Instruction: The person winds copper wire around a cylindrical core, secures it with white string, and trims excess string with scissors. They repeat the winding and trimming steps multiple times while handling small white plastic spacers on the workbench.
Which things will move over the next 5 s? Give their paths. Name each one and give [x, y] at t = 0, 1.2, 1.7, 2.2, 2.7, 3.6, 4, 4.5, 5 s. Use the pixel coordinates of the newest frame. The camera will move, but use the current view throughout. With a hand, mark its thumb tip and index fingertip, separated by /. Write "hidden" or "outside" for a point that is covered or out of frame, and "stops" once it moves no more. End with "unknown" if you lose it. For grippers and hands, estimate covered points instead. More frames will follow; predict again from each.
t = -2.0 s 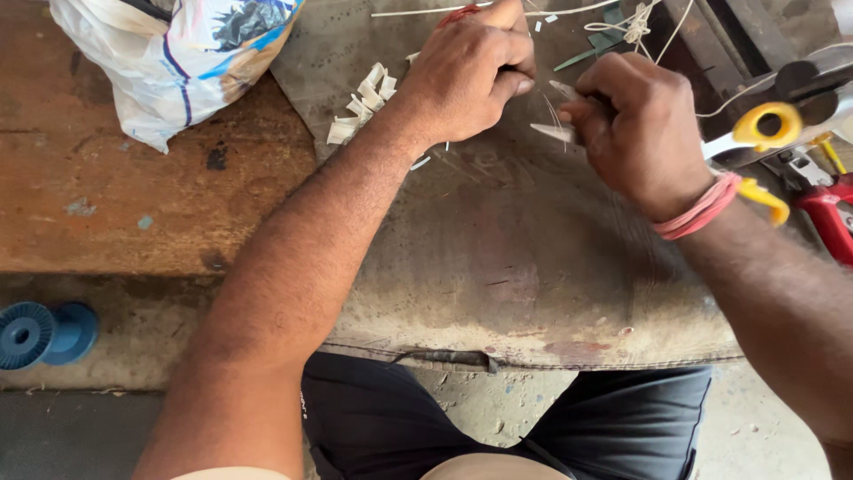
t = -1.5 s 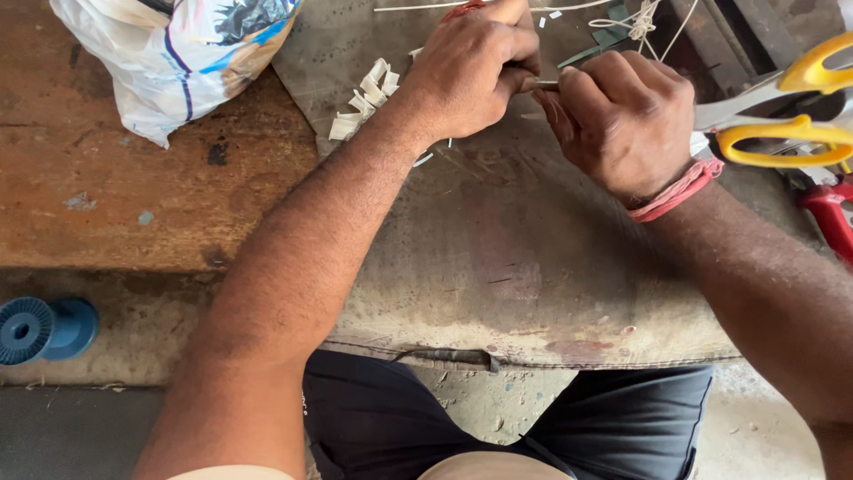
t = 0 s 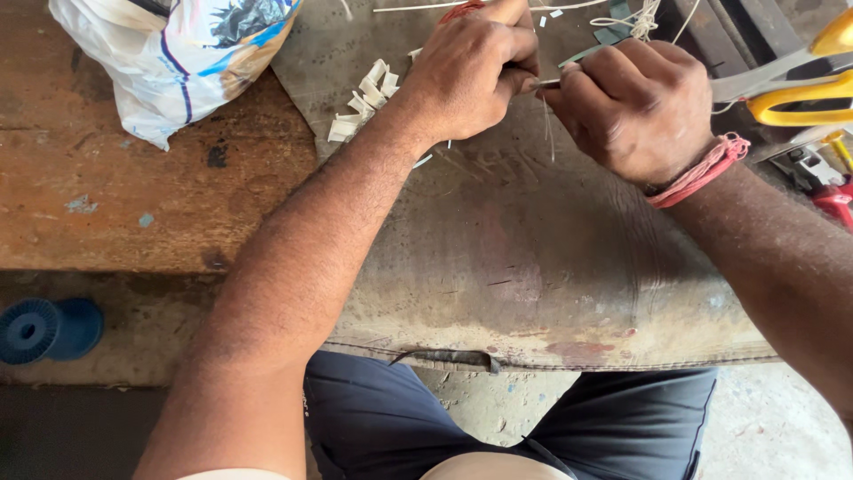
yellow-handled scissors: [720, 96] [700, 144] [721, 161] [716, 192] stops
left hand: [529, 81]/[520, 76] [534, 84]/[521, 80] [533, 82]/[519, 83] [531, 83]/[519, 81] [526, 84]/[520, 76] [528, 84]/[532, 76] stops
right hand: [547, 93]/[579, 93] [549, 97]/[586, 107] [567, 129]/[597, 129] [569, 178]/[603, 177] [529, 102]/[546, 86] [568, 64]/[555, 95] [571, 66]/[554, 100] [578, 62]/[558, 105] [556, 100]/[576, 71]

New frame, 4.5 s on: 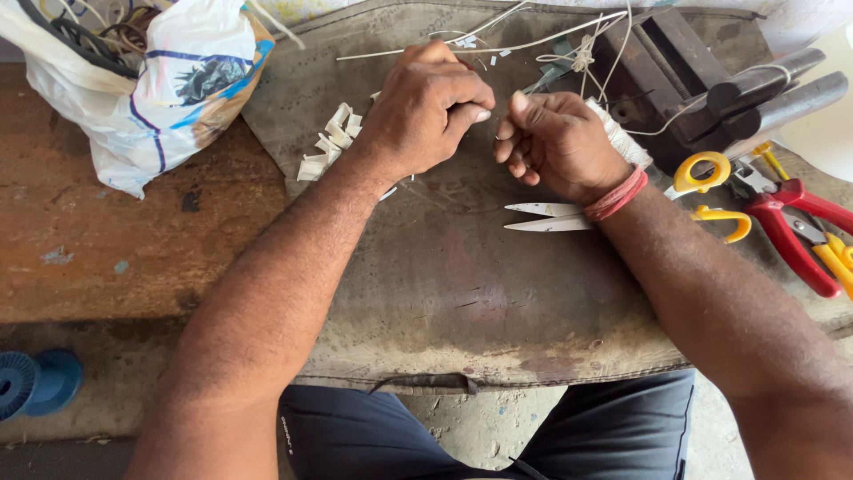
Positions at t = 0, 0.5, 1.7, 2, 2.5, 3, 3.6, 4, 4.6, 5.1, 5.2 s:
yellow-handled scissors: [664, 200] [664, 200] [703, 219] [684, 182] [729, 157] [701, 80] [645, 86] [686, 124] [636, 154] [633, 148] [646, 152]
right hand: [522, 94]/[509, 132] [503, 129]/[516, 104] [557, 213]/[560, 202] [594, 152]/[589, 148] [574, 109]/[593, 110] [542, 99]/[561, 93] [493, 130]/[518, 110] [522, 167]/[547, 138] [501, 125]/[530, 136] [493, 126]/[528, 132] [503, 136]/[531, 132]

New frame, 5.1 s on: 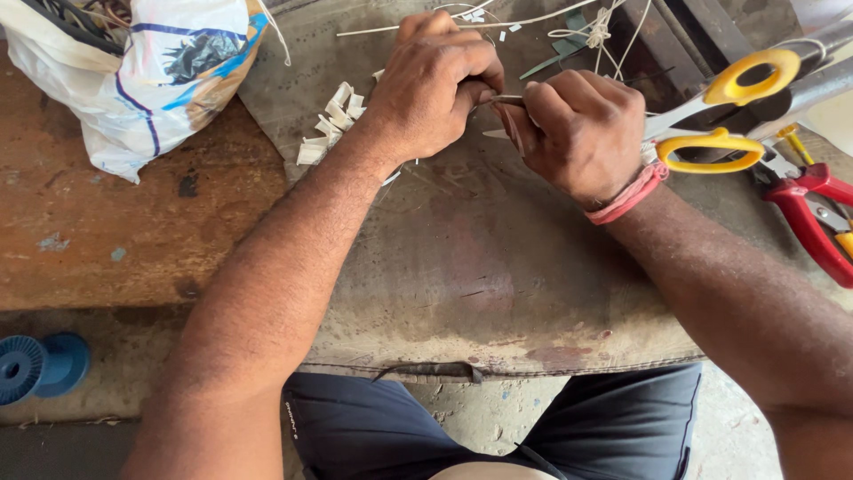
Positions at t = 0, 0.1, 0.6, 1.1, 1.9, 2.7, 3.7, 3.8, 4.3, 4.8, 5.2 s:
yellow-handled scissors: [656, 131] [671, 134] [691, 147] [657, 122] [679, 138] [731, 175] [611, 200] stops
cylindrical stator core with copper windings: hidden hidden hidden hidden hidden hidden [461, 81] [460, 77] [446, 64] [439, 65] [437, 64]
left hand: [490, 89]/[488, 93] [491, 88]/[487, 94] [491, 93]/[489, 93] [486, 90]/[488, 95] [492, 89]/[489, 95] [492, 92]/[487, 95] [471, 136]/[508, 4] [468, 128]/[510, 9] [475, 103]/[511, 6] [467, 83]/[528, 13] [471, 89]/[526, 18]
right hand: [504, 107]/[541, 112] [515, 117]/[546, 112] [535, 110]/[575, 116] [504, 105]/[551, 119] [522, 111]/[568, 122] [550, 169]/[588, 162] [521, 56]/[531, 65] [515, 73]/[523, 76] [500, 91]/[511, 88] [500, 95]/[500, 80] [494, 101]/[497, 87]

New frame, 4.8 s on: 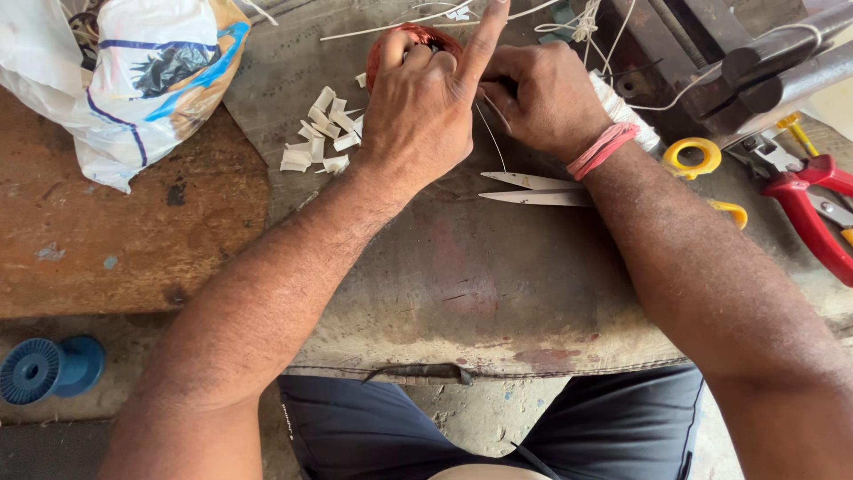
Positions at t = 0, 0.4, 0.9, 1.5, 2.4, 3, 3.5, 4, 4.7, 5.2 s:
cylindrical stator core with copper windings: [416, 64] [412, 63] [418, 84] [422, 85] [421, 80] [423, 84] [428, 85] [427, 87] [427, 89] [420, 84]
left hand: [449, 80]/[499, 4] [453, 85]/[498, 9] [397, 43]/[368, 39] [401, 42]/[362, 54] [384, 41]/[376, 43] [421, 68]/[411, 3] [399, 46]/[399, 22] unknown
right hand: [484, 90]/[483, 74] [478, 97]/[481, 82] [480, 90]/[489, 84] [478, 101]/[486, 94] [473, 109]/[476, 94] [474, 113]/[476, 96] [474, 114]/[479, 100] [474, 113]/[480, 98] [475, 109]/[483, 93] [490, 105]/[492, 87]

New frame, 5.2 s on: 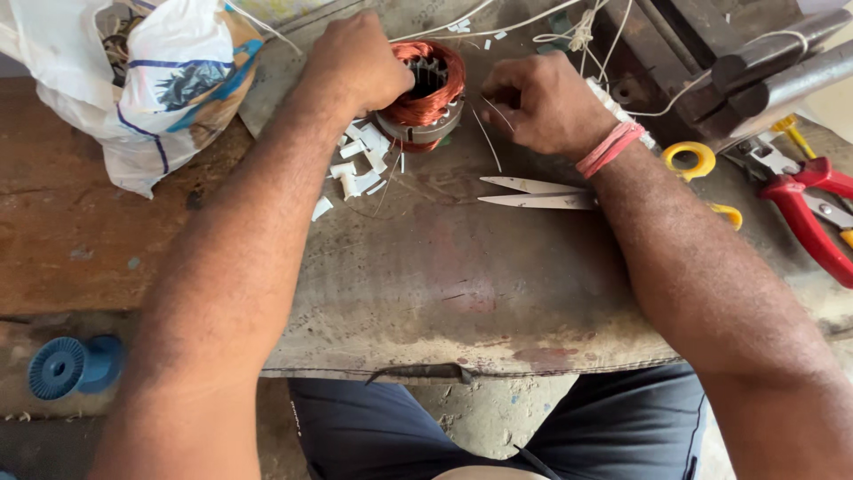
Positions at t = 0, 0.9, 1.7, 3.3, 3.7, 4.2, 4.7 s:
cylindrical stator core with copper windings: [422, 93] [451, 93] stops
long thin white sleeve tube: [429, 31] [429, 31] [429, 31] hidden [476, 48] [348, 27] [383, 49]
left hand: [391, 78]/[371, 46] [448, 141]/[455, 92] [470, 134]/[452, 114] [413, 7]/[422, 12] [470, 146]/[466, 103] [362, 78]/[368, 64] [465, 125]/[477, 102]

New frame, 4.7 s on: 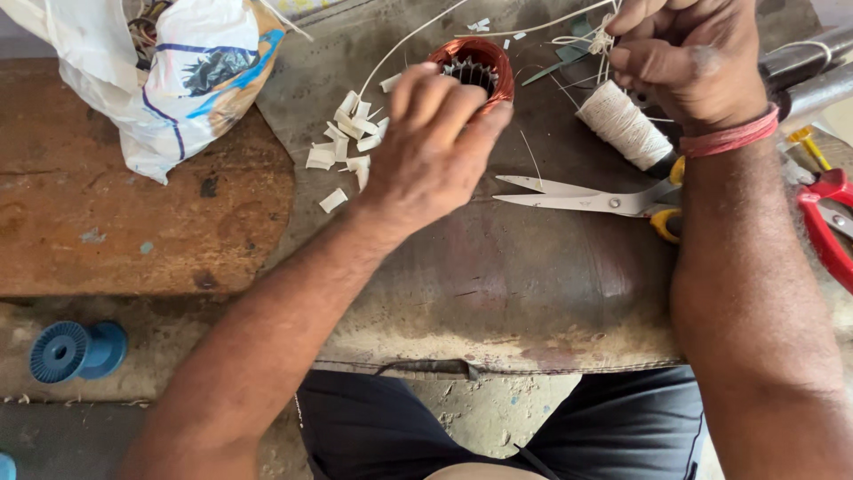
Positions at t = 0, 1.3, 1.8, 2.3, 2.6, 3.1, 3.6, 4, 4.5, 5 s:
yellow-handled scissors: [616, 203] [616, 203] [616, 203] [616, 203] [616, 203] [616, 203] [629, 205] [634, 250] [508, 184] [435, 179]
long thin white sleeve tube: [403, 40] [403, 40] [403, 40] [403, 40] [403, 40] [374, 11] [413, 33] [402, 47] [343, 17] [283, 26]
left hand: [484, 119]/[499, 97] [550, 152]/[534, 156] [605, 184]/[587, 194] [364, 81]/[341, 58] [362, 94]/[349, 79] [354, 45]/[373, 29] [373, 42]/[378, 29] [341, 22]/[351, 19] [322, 15]/[322, 2] [321, 12]/[315, 6]
right hand: [619, 56]/[629, 33] [607, 136]/[604, 107] [661, 69]/[629, 65] [692, 27]/[644, 33] [678, 34]/[626, 31] [680, 183]/[674, 150] [671, 219]/[653, 192] [680, 282]/[686, 247] [596, 261]/[550, 220] [469, 212]/[434, 177]

